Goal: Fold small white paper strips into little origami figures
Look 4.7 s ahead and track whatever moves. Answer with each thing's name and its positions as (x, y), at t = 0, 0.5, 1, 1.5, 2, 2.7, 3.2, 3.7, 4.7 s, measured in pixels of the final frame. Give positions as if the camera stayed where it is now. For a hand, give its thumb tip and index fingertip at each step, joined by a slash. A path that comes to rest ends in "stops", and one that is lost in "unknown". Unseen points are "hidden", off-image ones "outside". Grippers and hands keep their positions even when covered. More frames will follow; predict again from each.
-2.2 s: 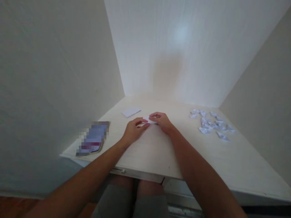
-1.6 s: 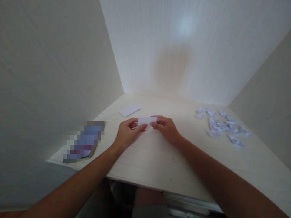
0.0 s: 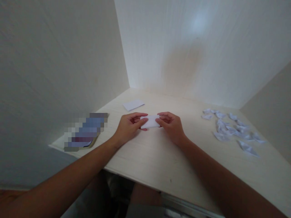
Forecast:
small folded white paper: (151, 122) (151, 122) (151, 123) (151, 123) (148, 119) (149, 126) (149, 128) stops
left hand: (150, 120)/(148, 116) (150, 120)/(149, 116) (151, 121)/(150, 117) (150, 122)/(149, 118) (146, 117)/(142, 115) (150, 124)/(150, 116) (150, 124)/(149, 118) (149, 122)/(148, 117) (150, 123)/(147, 121)

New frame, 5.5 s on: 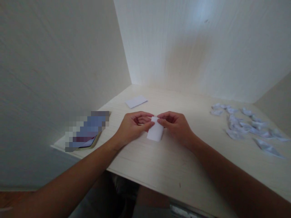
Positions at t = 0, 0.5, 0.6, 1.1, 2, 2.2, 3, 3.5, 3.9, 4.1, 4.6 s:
small folded white paper: (156, 129) (153, 127) (153, 126) (153, 125) (153, 125) (155, 122) (156, 123) (155, 125) stops
right hand: (157, 121)/(157, 119) (156, 121)/(157, 122) (157, 119)/(159, 121) (157, 120)/(160, 117) (157, 120)/(159, 117) (160, 118)/(161, 112) (159, 120)/(160, 117) (159, 121)/(159, 119) (158, 123)/(157, 120) (157, 125)/(155, 122) (157, 124)/(155, 122)

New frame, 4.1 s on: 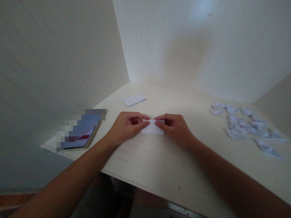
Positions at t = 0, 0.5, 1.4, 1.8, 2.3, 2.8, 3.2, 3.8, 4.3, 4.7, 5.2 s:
small folded white paper: (152, 127) (153, 126) (152, 124) (149, 122) (148, 121) (144, 127) (145, 125) (149, 130) (149, 129) (150, 128) (149, 126)
left hand: (150, 124)/(150, 121) (151, 122)/(150, 116) (150, 121)/(148, 113) (150, 126)/(151, 117) (145, 120)/(145, 108) (148, 123)/(150, 116) (148, 123)/(145, 115) (148, 119)/(147, 120) (149, 122)/(148, 117) (148, 122)/(147, 117) (148, 120)/(145, 116)
right hand: (155, 124)/(153, 121) (156, 123)/(154, 122) (155, 123)/(153, 122) (156, 121)/(153, 123) (160, 124)/(156, 126) (152, 131)/(150, 131) (151, 126)/(152, 122) (152, 122)/(154, 127) (154, 121)/(152, 124) stops

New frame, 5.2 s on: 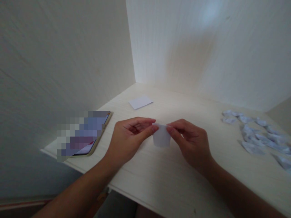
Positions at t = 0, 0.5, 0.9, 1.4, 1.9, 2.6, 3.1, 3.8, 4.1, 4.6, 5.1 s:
small folded white paper: (161, 135) (163, 134) (163, 136) (161, 144) (160, 147) (161, 143) (161, 142) (163, 137) (164, 135) (165, 132) (166, 133)
left hand: (160, 128)/(157, 123) (160, 127)/(159, 126) (160, 129)/(158, 129) (160, 131)/(158, 123) (160, 134)/(160, 121) (163, 136)/(160, 124) (163, 138)/(160, 125) (162, 138)/(160, 126) (163, 138)/(160, 128) stops
right hand: (167, 129)/(165, 130) (168, 128)/(165, 129) (169, 128)/(167, 132) (165, 132)/(167, 136) (163, 134)/(163, 139) (165, 132)/(167, 139) (166, 131)/(167, 137) (169, 128)/(169, 134) (172, 126)/(172, 132) (173, 123)/(173, 130) (174, 123)/(174, 129)

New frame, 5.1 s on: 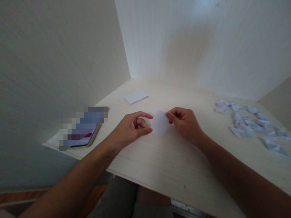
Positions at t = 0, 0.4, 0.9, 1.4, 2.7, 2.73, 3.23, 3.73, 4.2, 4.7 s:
small folded white paper: (160, 123) (160, 122) (157, 127) (153, 125) (152, 119) (152, 119) (154, 117) (158, 113) (166, 117) (179, 131)
left hand: (155, 129)/(153, 120) (155, 128)/(154, 117) (156, 122)/(154, 127) (151, 118)/(145, 124) (152, 118)/(146, 124) (152, 118)/(145, 125) (155, 123)/(148, 131) (156, 121)/(156, 121) (159, 120)/(160, 116) (160, 121)/(160, 115)
right hand: (167, 113)/(167, 120) (168, 112)/(169, 119) (162, 117)/(165, 124) (159, 122)/(163, 129) (159, 126)/(162, 134) (159, 126)/(162, 134) (159, 124)/(164, 131) (159, 122)/(162, 124) (164, 130)/(168, 124) (175, 143)/(180, 136)

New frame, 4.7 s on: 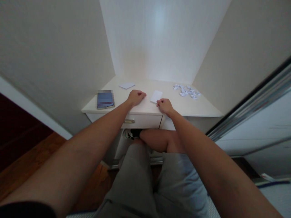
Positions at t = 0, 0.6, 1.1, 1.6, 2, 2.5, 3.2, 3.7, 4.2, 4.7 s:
small folded white paper: (156, 97) (153, 96) (154, 93) (151, 93) (150, 93) (150, 93) (150, 94) (149, 95) stops
left hand: (146, 93)/(145, 92) (144, 94)/(142, 93) (149, 98)/(148, 97) (148, 97)/(147, 96) stops
right hand: (155, 103)/(157, 101) (153, 99)/(155, 97) (154, 99)/(154, 97) (151, 99)/(152, 97) (150, 99)/(150, 98) (151, 99)/(151, 98) (150, 100)/(151, 100) stops

